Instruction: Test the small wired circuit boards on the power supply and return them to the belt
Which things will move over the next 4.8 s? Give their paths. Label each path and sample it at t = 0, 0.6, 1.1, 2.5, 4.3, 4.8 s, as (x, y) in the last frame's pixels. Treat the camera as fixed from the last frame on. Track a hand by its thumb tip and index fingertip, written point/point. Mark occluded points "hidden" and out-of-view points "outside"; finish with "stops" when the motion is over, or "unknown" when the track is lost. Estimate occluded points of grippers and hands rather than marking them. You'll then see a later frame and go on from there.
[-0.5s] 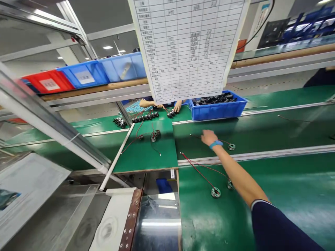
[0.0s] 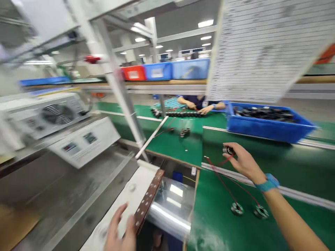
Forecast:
round circuit board with red and black wires: (229, 151) (85, 250) (85, 250) (93, 244) (182, 133) (182, 133)
right hand: (225, 156)/(222, 147) (99, 241)/(87, 249) (101, 244)/(97, 244) (100, 244)/(94, 244) (311, 165)/(323, 162) (322, 175)/(331, 175)

